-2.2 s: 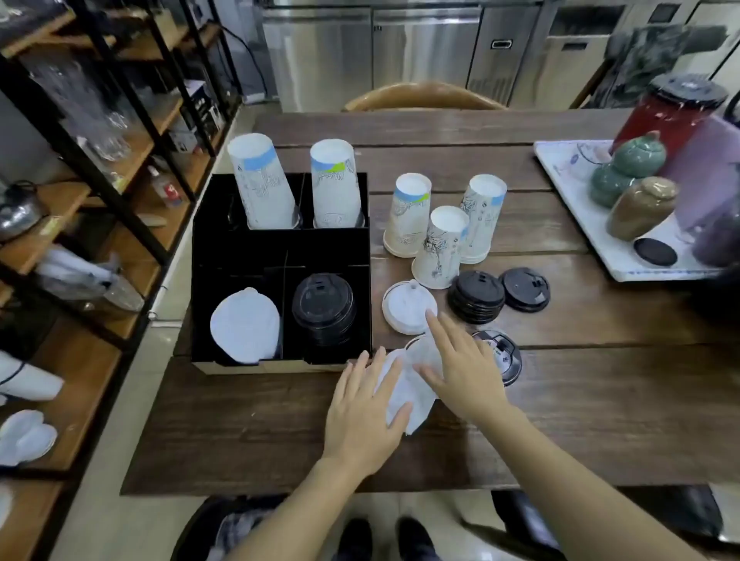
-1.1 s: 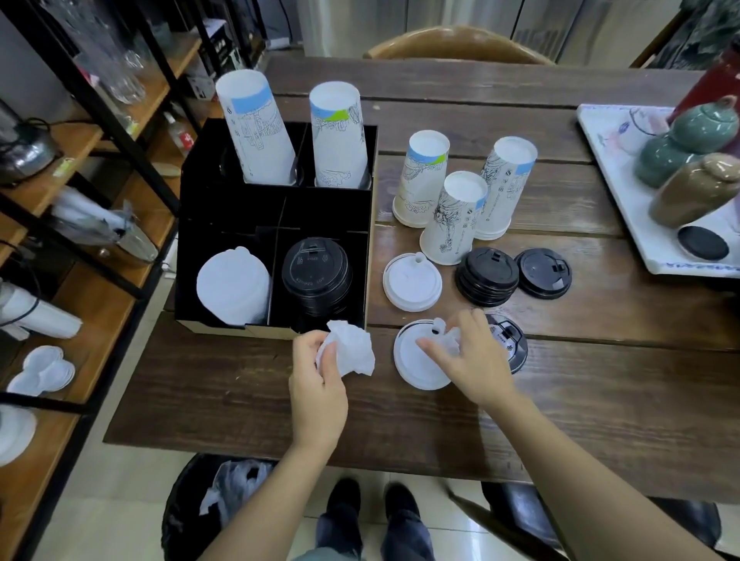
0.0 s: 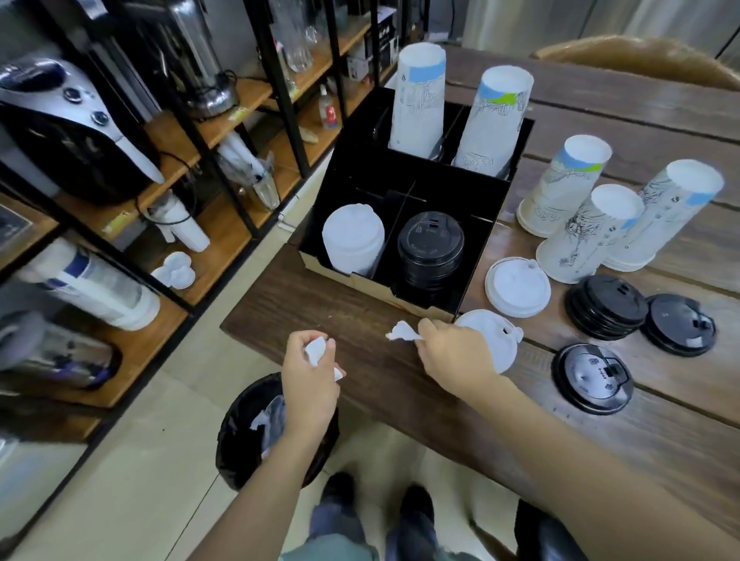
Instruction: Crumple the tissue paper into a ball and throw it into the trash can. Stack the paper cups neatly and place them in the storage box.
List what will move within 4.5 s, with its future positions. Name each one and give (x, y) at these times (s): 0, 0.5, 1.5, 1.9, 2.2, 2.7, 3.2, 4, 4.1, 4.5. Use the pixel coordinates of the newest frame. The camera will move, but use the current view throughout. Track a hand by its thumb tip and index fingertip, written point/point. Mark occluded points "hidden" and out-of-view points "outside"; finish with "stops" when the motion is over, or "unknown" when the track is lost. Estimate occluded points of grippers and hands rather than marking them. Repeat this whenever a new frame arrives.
white tissue paper: (319, 353) (217, 363) (264, 448) (262, 451) (262, 451) (262, 451) hidden hidden hidden hidden
white tissue paper: (404, 332) (342, 322) (285, 419) (285, 436) (285, 451) (285, 451) hidden hidden hidden hidden
left hand: (331, 336)/(331, 338) (245, 343)/(242, 352) (264, 442)/(253, 442) (217, 431)/(203, 417) (97, 403)/(85, 375) (120, 296)/(117, 240) (478, 259)/(454, 198) (621, 207)/(596, 176) (618, 212)/(597, 190) (628, 202)/(619, 195)
right hand: (423, 332)/(423, 329) (344, 325)/(335, 311) (278, 423)/(285, 417) (219, 437)/(220, 396) (102, 415)/(114, 352) (158, 306)/(183, 219) (513, 267)/(566, 205) (616, 224)/(665, 196) (601, 224)/(649, 197) (585, 231)/(619, 197)

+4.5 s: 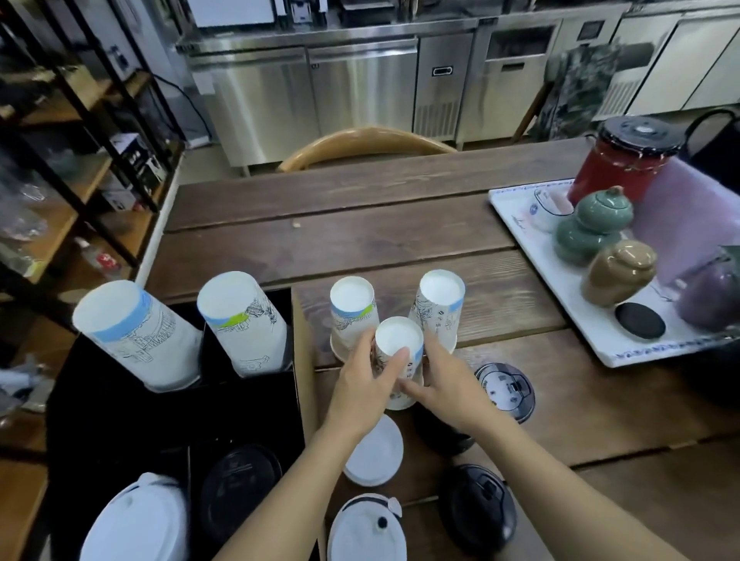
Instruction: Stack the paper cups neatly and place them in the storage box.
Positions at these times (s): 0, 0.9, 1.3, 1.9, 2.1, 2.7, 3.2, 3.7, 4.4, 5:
white paper cups with blue patch: (398, 359) (449, 254) (435, 310) (445, 305) (448, 250) (350, 264) (359, 311) (367, 310) (274, 186) (235, 285)
white paper cups with blue patch: (438, 309) (438, 309) (438, 309) (436, 337) (429, 292) (359, 312) hidden hidden hidden hidden
white paper cups with blue and green band: (354, 313) (354, 313) (354, 313) (354, 313) (354, 313) (354, 313) (354, 313) (376, 348) (300, 292) hidden
left hand: (408, 350)/(399, 335) (468, 234)/(448, 221) (443, 297)/(434, 284) (425, 285)/(433, 283) (421, 228)/(430, 228) (324, 236)/(366, 244) (339, 284)/(362, 291) (339, 288)/(372, 293) (205, 188)/(243, 166) (168, 273)/(205, 261)
right hand: (392, 375)/(401, 324) (443, 273)/(458, 226) (426, 333)/(438, 291) (432, 341)/(447, 290) (424, 295)/(451, 232) (353, 314)/(358, 235) (368, 354)/(367, 308) (386, 288)/(363, 306) (304, 137)/(255, 183) (237, 245)/(216, 273)

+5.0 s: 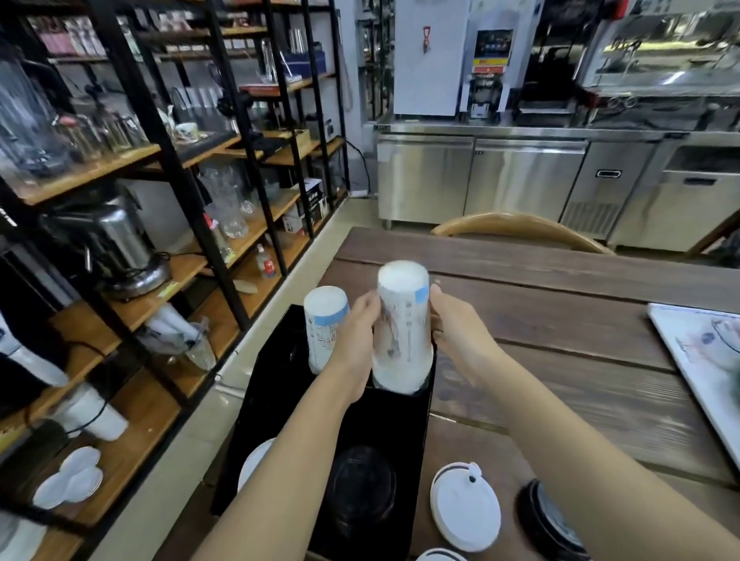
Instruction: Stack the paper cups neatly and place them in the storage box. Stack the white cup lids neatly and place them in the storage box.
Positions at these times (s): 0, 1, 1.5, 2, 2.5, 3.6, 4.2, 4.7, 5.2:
white cup lids: (441, 555) (441, 555) (441, 555) outside outside (462, 498) (474, 516) (488, 508) (489, 522)
white cup lids: (465, 507) (465, 507) (465, 507) (465, 507) (465, 507) (465, 507) (480, 524) (495, 517) (498, 535)
left hand: (377, 292)/(397, 290) (409, 323)/(392, 304) (467, 541)/(438, 484) outside outside/(423, 557) (463, 490)/(440, 466) (475, 521)/(442, 489) (490, 513)/(469, 491) (485, 509)/(484, 507)
right hand: (426, 286)/(401, 301) (463, 363)/(481, 336) (477, 499)/(478, 480) outside outside (474, 482)/(474, 452) (464, 492)/(472, 487) (483, 489)/(490, 469) (505, 505)/(508, 496)

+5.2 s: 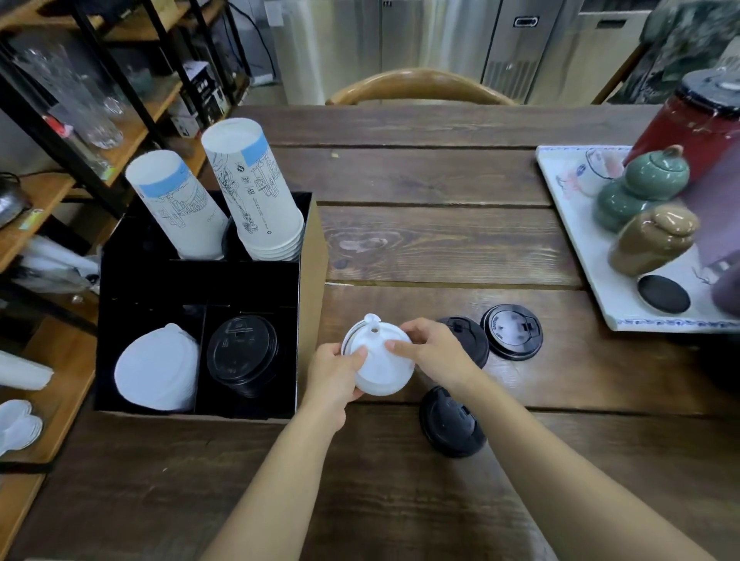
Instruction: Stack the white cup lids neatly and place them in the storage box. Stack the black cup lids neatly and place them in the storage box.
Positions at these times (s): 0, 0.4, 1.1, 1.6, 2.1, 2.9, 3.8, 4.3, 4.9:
white cup lids: (378, 356) (367, 339) (126, 340) (154, 352) (165, 355) (156, 361) stops
white cup lids: (377, 361) (366, 349) (92, 361) (118, 367) (124, 370) hidden hidden hidden hidden
black cup lids: (451, 422) (451, 422) (451, 422) (451, 422) (451, 422) (451, 422) (458, 413) (464, 348) (455, 340)
left hand: (366, 344)/(365, 343) (360, 344)/(340, 325) (70, 344)/(67, 336) (108, 353)/(109, 347) (109, 358)/(117, 354) (319, 298)/(302, 254) (454, 402)/(434, 389) (447, 343)/(438, 329) (440, 336)/(434, 325)
right hand: (383, 338)/(390, 331) (378, 333)/(390, 315) (132, 326)/(165, 295) (152, 338)/(183, 338) (158, 342)/(189, 342) (315, 305)/(337, 244) (454, 454)/(474, 378) (466, 378)/(490, 314) (449, 370)/(479, 316)

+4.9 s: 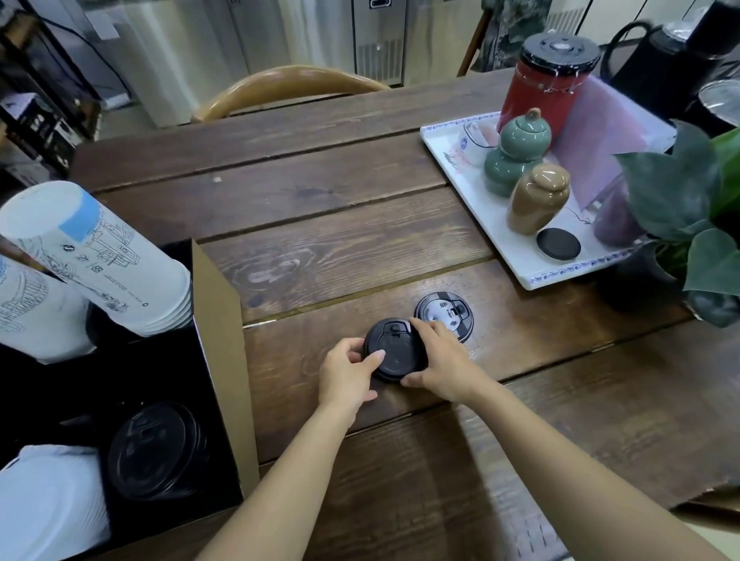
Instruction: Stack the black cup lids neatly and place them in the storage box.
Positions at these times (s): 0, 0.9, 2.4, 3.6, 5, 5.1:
black cup lids: (394, 348) (398, 342) (351, 334) (349, 334) (100, 462) (105, 459)
black cup lids: (394, 361) (398, 353) (351, 344) (349, 343) (119, 474) (122, 473)
black cup lids: (445, 316) (445, 316) (421, 320) (358, 339) (141, 435) (145, 435)
left hand: (379, 348)/(370, 339) (399, 335)/(384, 328) (350, 329)/(345, 326) (353, 330)/(346, 326) (77, 453)/(71, 437) (79, 448)/(79, 433)
right hand: (397, 379)/(410, 314) (400, 381)/(410, 303) (399, 345)/(438, 276) (347, 374)/(348, 301) (95, 439)/(156, 414) (96, 438)/(157, 409)

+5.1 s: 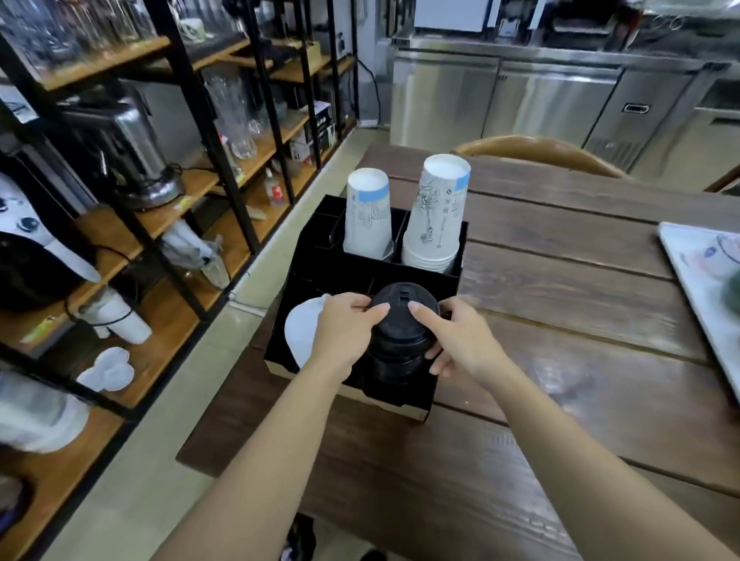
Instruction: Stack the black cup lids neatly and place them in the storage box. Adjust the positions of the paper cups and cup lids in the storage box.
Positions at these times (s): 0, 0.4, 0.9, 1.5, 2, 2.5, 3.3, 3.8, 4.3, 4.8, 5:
white paper cups with blue patch: (437, 212) (437, 212) (437, 212) (437, 212) (437, 212) (436, 206) (432, 197) stops
black cup lids: (404, 316) (397, 326) (395, 333) stops
black cup lids: (402, 331) (395, 339) (393, 346) hidden hidden hidden hidden hidden hidden hidden hidden
black cup lids: (404, 323) (397, 333) (394, 339) hidden hidden hidden hidden hidden hidden hidden hidden
left hand: (387, 303)/(374, 299) (380, 319)/(367, 307) (376, 330)/(376, 311) (389, 274)/(376, 258) (438, 174)/(415, 169) (444, 162)/(440, 184) (392, 109)/(386, 105) (355, 180)/(364, 181) (359, 179)/(366, 188) (336, 183)/(330, 188) (350, 218)/(351, 214)
right hand: (409, 300)/(425, 309) (402, 314)/(415, 328) (396, 325)/(418, 337) (439, 282)/(449, 293) (439, 201)/(470, 184) (430, 200)/(451, 186) (428, 195)/(456, 163) (359, 221)/(393, 190) (362, 225)/(388, 194) (383, 234)/(396, 214) (407, 259)/(411, 258)

